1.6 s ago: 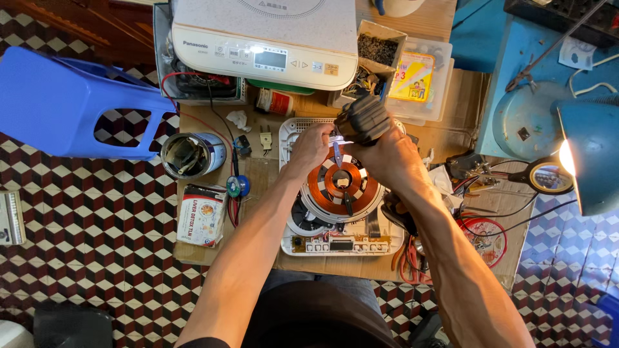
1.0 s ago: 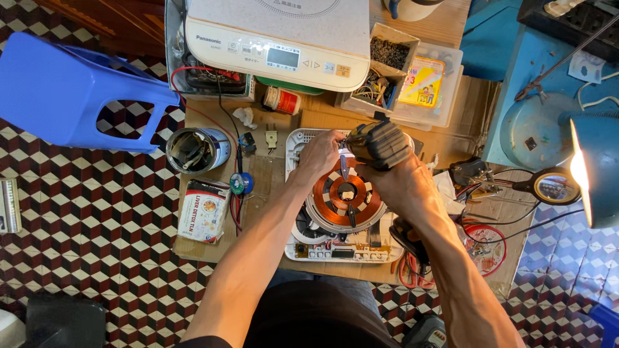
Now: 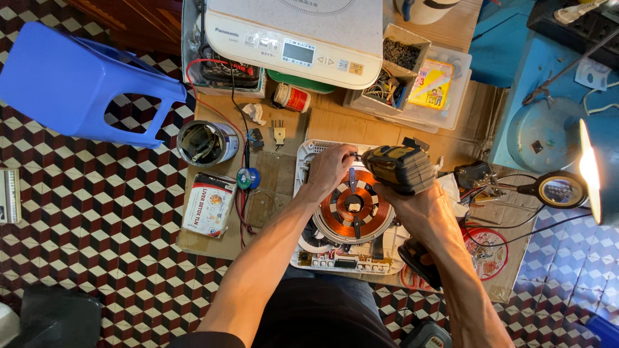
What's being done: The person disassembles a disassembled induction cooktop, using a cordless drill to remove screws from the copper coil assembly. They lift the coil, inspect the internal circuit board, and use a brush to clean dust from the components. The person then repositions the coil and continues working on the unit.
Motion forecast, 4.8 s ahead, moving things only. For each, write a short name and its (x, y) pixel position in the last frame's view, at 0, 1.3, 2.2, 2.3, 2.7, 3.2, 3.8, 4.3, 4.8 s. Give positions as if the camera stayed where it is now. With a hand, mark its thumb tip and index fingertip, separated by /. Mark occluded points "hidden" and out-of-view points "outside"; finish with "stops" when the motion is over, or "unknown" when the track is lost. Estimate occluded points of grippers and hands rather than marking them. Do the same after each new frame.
yellow and black cordless drill: (401, 176) (468, 335) (360, 271) (359, 277) (351, 273) (342, 263) (311, 268) (315, 279) outside
left hand: (351, 158)/(352, 151) (358, 216)/(359, 207) (297, 225)/(298, 219) (301, 231)/(302, 225) (301, 219)/(297, 207) (307, 218)/(303, 208) (301, 217)/(305, 210) (305, 219)/(306, 215) (349, 247)/(348, 240)
right hand: (374, 185)/(379, 182) (439, 324)/(442, 313) (340, 283)/(350, 271) (339, 289)/(348, 274) (333, 285)/(343, 268) (325, 276)/(336, 261) (300, 275)/(322, 242) (300, 288)/(326, 252) outside

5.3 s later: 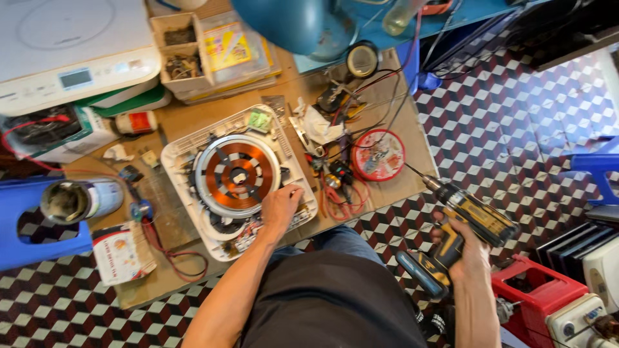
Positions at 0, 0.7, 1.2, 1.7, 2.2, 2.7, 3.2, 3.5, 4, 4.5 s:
yellow and black cordless drill: (462, 227) (420, 156) (407, 156) stops
round copper coil assembly: (238, 175) (238, 175) (238, 175) (233, 181) (230, 181) (227, 181) (227, 184) (233, 182) stops
left hand: (303, 190)/(301, 189) (253, 234)/(243, 230) (188, 222)/(184, 218) (195, 200)/(187, 192) (185, 201)/(183, 191) (185, 198)/(183, 190) (172, 187)/(171, 183) (181, 182)/(190, 178) (184, 176)/(188, 167) (188, 171)/(198, 167)
right hand: (453, 222)/(451, 212) (413, 145)/(404, 149) (413, 165)/(422, 158) (264, 172)/(267, 161) (255, 167)/(258, 158) (252, 164)/(260, 157) (259, 168)/(263, 160) (267, 171)/(266, 163) stops

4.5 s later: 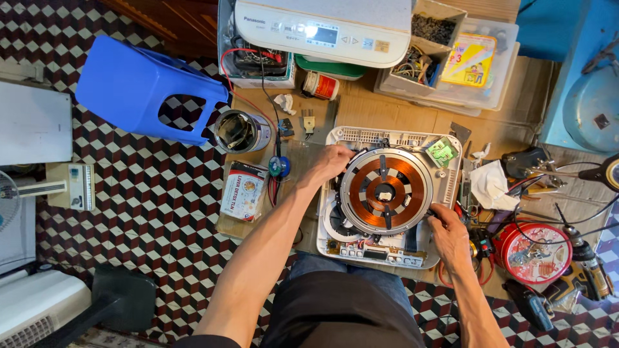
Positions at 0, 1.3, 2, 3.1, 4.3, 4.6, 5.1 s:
yellow and black cordless drill: (578, 276) (578, 276) (578, 276) (578, 279) (438, 341) (437, 331) (431, 323)
left hand: (346, 156)/(353, 155) (324, 186)/(326, 177) (331, 193)/(337, 182) (401, 274)/(390, 266) (377, 281)/(373, 270) stops
right hand: (432, 218)/(432, 206) (410, 226)/(406, 217) (415, 226)/(414, 219) (546, 278)/(554, 276) (415, 337)/(425, 326) (414, 325)/(422, 314) (409, 322)/(418, 312)

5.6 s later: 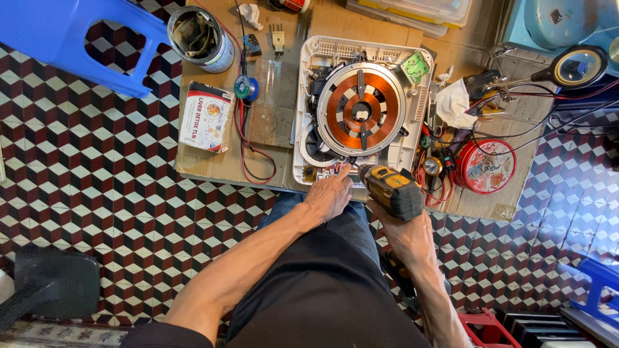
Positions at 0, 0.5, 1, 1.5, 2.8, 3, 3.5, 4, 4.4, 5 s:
yellow and black cordless drill: (392, 195) (398, 202) (451, 233) (540, 271) (514, 181) stops
round copper coil assembly: (362, 110) (362, 110) (362, 110) (362, 110) (362, 110) (362, 110) (357, 103) (355, 103) (354, 108) (351, 103)
left hand: (348, 196)/(346, 183) (351, 164)/(350, 159) (365, 161)/(361, 157) (405, 92)/(399, 90) (371, 148)/(367, 145) (337, 142)/(332, 140) (296, 104)/(299, 99) (299, 102)/(305, 95) (302, 83)/(308, 74) (309, 77)/(320, 65)
right hand: (371, 203)/(380, 196) (373, 211)/(380, 215) (422, 239)/(427, 230) (530, 254)/(534, 245) (519, 175)/(510, 180) (505, 174)/(512, 176) (396, 133)/(395, 132) (402, 129)/(395, 132) (395, 134)/(390, 135) (391, 130)/(390, 129)

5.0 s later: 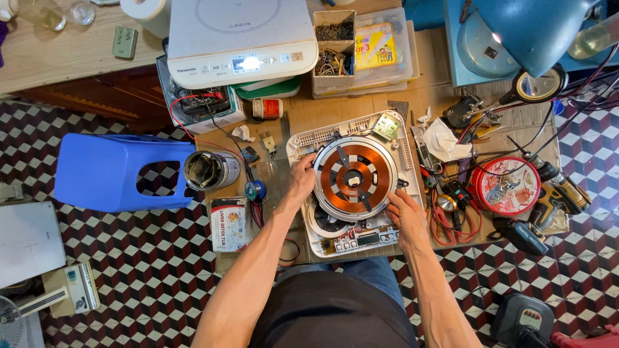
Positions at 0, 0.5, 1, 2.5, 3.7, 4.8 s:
left hand: (311, 170)/(317, 156) (303, 175)/(306, 166) (302, 175)/(307, 168) (317, 176)/(313, 170) (321, 186)/(313, 169) (361, 225)/(363, 234)
right hand: (393, 195)/(395, 191) (394, 194)/(395, 191) (395, 194)/(392, 193) (399, 200)/(398, 190) (402, 199)/(397, 197) (391, 217)/(389, 196)

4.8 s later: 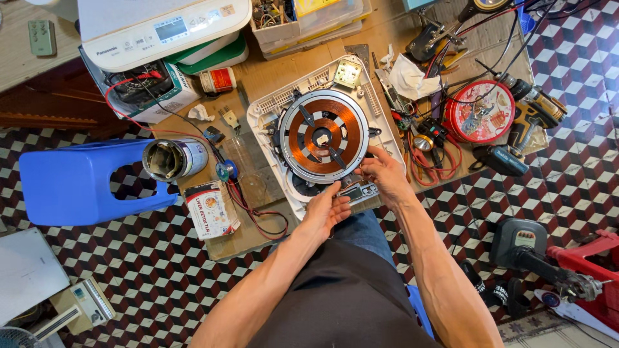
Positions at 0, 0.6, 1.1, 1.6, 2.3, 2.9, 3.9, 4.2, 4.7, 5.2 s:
left hand: (337, 183)/(341, 191) (329, 170)/(329, 177) (329, 170)/(327, 179) (330, 169)/(331, 177) (331, 168)/(333, 178) (326, 168)/(331, 177) (327, 174)/(330, 181) (327, 174)/(330, 180) (326, 179)/(333, 188) (262, 133)/(264, 127)
right hand: (365, 168)/(360, 147) (365, 166)/(363, 156) (365, 166)/(367, 166) (368, 163)/(369, 162) (369, 160)/(366, 164) (365, 160)/(358, 153) (366, 130)/(362, 126) (368, 132)/(365, 127) (368, 134)/(366, 133) (374, 139)/(377, 138)

